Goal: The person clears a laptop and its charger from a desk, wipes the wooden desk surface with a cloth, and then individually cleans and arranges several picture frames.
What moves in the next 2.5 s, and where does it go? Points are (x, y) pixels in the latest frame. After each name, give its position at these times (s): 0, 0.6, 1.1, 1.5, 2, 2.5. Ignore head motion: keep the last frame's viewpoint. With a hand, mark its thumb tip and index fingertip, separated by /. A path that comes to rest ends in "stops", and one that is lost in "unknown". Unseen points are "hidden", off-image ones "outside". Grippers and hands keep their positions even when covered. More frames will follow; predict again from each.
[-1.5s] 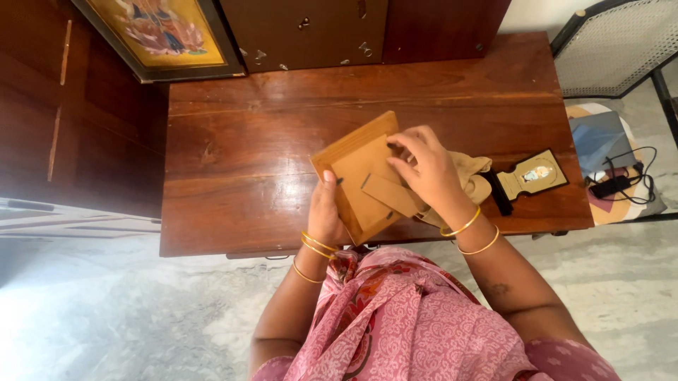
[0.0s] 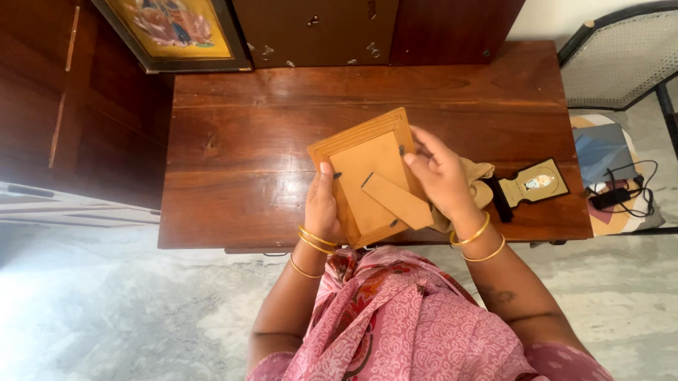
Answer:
small wooden picture frame: (370, 176) (378, 171) (401, 147) (400, 147) (361, 154) (368, 142)
frame backing board with stand and photo: (374, 184) (380, 178) (400, 152) (395, 152) (335, 164) (347, 170)
left hand: (323, 164)/(343, 151) (348, 168)/(343, 147) (396, 206)/(355, 144) (395, 202)/(355, 142) (370, 198)/(360, 141) (372, 194)/(355, 141)
right hand: (406, 159)/(406, 131) (415, 164)/(410, 144) (438, 139)/(433, 125) (427, 149)/(426, 133) (376, 197)/(374, 173) (382, 185)/(386, 158)

